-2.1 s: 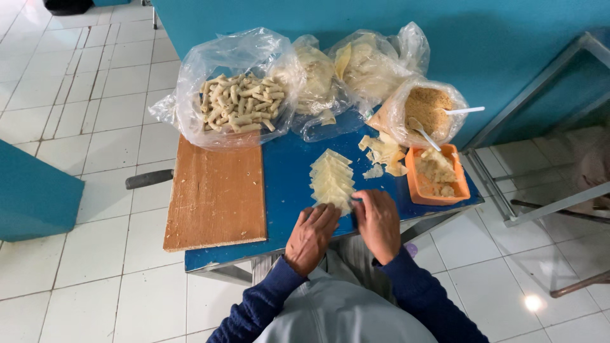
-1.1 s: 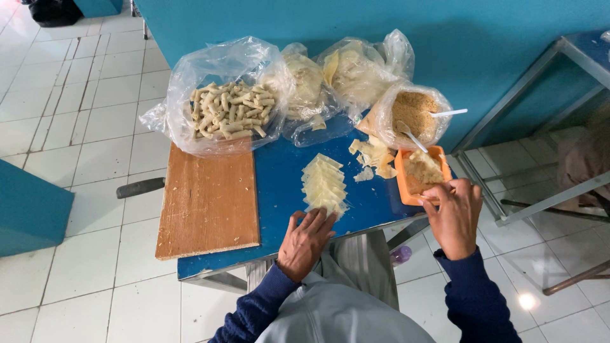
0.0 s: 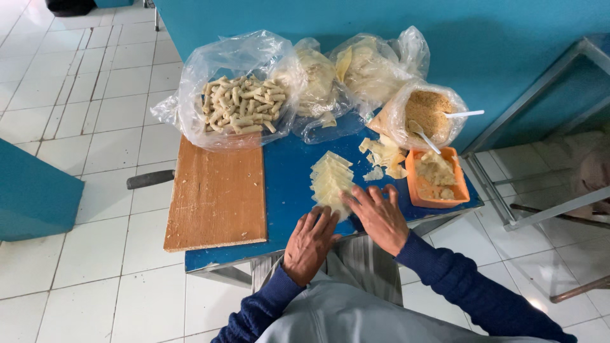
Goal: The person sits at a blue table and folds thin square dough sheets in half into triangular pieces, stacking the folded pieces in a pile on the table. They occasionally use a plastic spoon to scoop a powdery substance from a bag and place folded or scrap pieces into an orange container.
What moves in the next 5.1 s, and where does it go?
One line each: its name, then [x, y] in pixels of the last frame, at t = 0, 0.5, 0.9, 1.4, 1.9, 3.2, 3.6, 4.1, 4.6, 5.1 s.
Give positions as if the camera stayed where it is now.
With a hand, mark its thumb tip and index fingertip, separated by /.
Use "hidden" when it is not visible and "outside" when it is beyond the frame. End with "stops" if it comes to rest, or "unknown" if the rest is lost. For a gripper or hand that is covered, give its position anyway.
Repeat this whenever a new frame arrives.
white plastic spoon: [425, 138] [425, 138] [425, 138] [425, 138] [425, 138] [425, 138] [426, 137] [429, 137] [402, 158] [354, 204]
right hand: [363, 207]/[342, 189] [358, 205]/[332, 189] [369, 201]/[337, 186] [421, 190]/[412, 176] [426, 206]/[425, 197] [442, 143]/[446, 133] [435, 145]/[434, 138] [444, 147]/[442, 140] [424, 172]/[417, 162] [375, 211]/[367, 204]

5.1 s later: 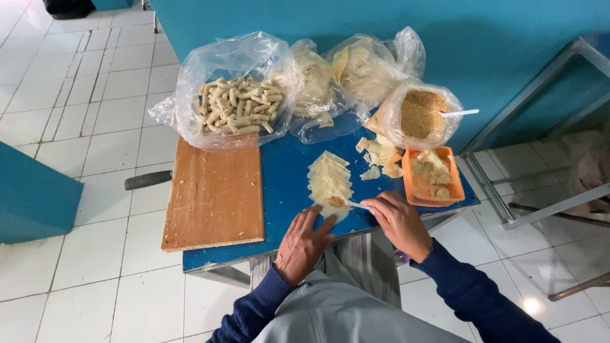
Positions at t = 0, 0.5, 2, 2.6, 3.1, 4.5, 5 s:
white plastic spoon: [351, 204] [348, 205] [416, 136] stops
left hand: [328, 237]/[333, 216] [316, 209]/[311, 208] [320, 210]/[320, 201] [321, 209]/[321, 200] [330, 209]/[327, 198] [330, 207]/[331, 203] [328, 201]/[332, 199]
right hand: [372, 210]/[364, 203] [373, 212]/[363, 204] [354, 204]/[358, 202] [353, 202]/[354, 196] [353, 215]/[346, 205] [341, 209]/[340, 204] [341, 203]/[342, 198]

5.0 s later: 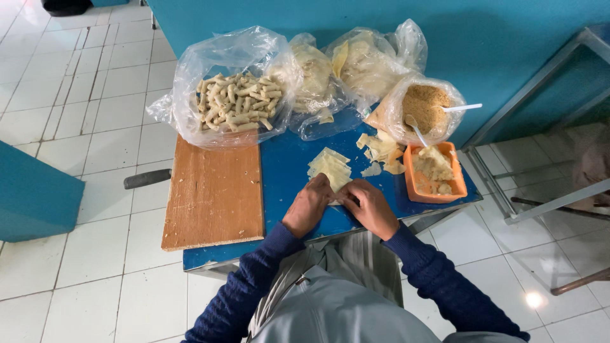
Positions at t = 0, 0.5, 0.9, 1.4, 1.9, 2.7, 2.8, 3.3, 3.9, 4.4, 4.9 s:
thin dough sheet: [335, 199] [333, 199] [333, 198] [335, 194] [334, 191] [340, 173] [342, 168] hidden hidden hidden hidden
left hand: [329, 198]/[333, 195] [330, 200]/[330, 193] [330, 199]/[329, 194] [330, 197]/[331, 191] [328, 212]/[332, 196] [338, 219]/[341, 197] stops
right hand: [342, 200]/[343, 194] [339, 201]/[337, 196] [339, 201]/[340, 192] [344, 197]/[338, 189] [350, 195]/[334, 173] [342, 173]/[338, 147] [347, 169]/[344, 145] [314, 87]/[304, 69] [419, 140]/[426, 128] [448, 134]/[441, 131] [445, 135]/[440, 129]

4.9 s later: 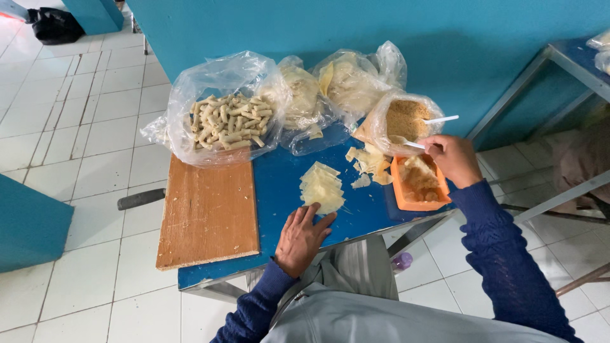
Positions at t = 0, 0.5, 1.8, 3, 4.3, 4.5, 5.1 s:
white plastic spoon: [409, 143] [402, 145] [384, 163] [401, 140] stops
left hand: [329, 230]/[334, 212] [325, 228]/[330, 215] [309, 207]/[307, 206] [318, 218]/[314, 202] [320, 221]/[316, 202] stops
right hand: [429, 146]/[424, 141] [424, 153]/[419, 146] [404, 176]/[400, 168] [343, 205]/[341, 198] [338, 203]/[336, 191] [335, 200]/[333, 192] [338, 212]/[335, 204]

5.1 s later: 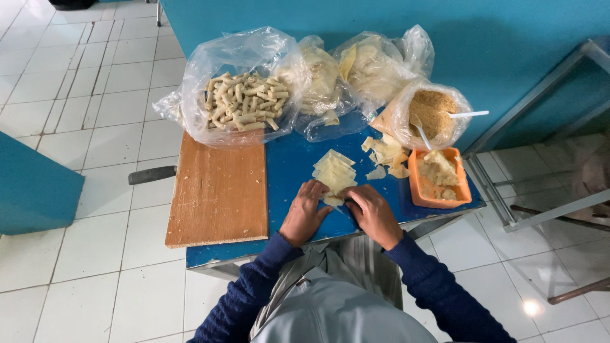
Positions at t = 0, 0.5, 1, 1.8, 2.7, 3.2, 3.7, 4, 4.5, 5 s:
thin dough sheet: [335, 196] [334, 193] [331, 188] [331, 191] [330, 187] [331, 185] [331, 185] [331, 183] [324, 167] hidden
left hand: [331, 211]/[327, 191] [330, 206]/[328, 192] [323, 187]/[324, 188] [327, 186]/[326, 186] [326, 192]/[326, 188] [325, 186]/[325, 184] [326, 192]/[325, 180] [332, 215]/[329, 193] [337, 215]/[334, 195] [338, 215]/[338, 195]
right hand: [348, 202]/[346, 194] [344, 190]/[344, 186] [340, 189]/[341, 184] [336, 196]/[337, 190] [336, 192]/[335, 186] [335, 188]/[335, 183] [341, 194]/[334, 182] [342, 187]/[329, 166] [332, 173]/[320, 156] [356, 88]/[342, 89]

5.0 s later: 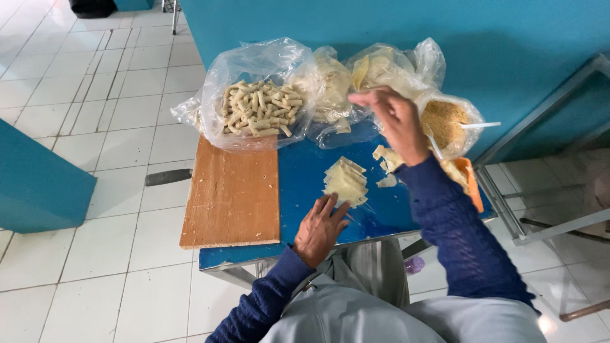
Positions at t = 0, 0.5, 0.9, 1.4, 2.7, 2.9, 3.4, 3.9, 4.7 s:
white plastic spoon: [433, 142] [430, 140] [431, 128] [440, 131] [364, 199] [360, 199] [366, 198] [440, 146] [427, 137]
left hand: [347, 223]/[348, 202] [343, 221]/[344, 202] [341, 221]/[343, 202] [340, 222]/[343, 204] [327, 201]/[319, 193] [325, 198]/[325, 194] [323, 195]/[321, 192] [327, 195]/[324, 190] [328, 196]/[328, 183]
right hand: [370, 97]/[355, 98] [434, 154]/[440, 143] [437, 135]/[439, 131] [447, 139]/[449, 134] [383, 207]/[376, 198] [378, 208]/[371, 200] [387, 212]/[378, 196] [452, 160]/[454, 151] [364, 197]/[366, 195]

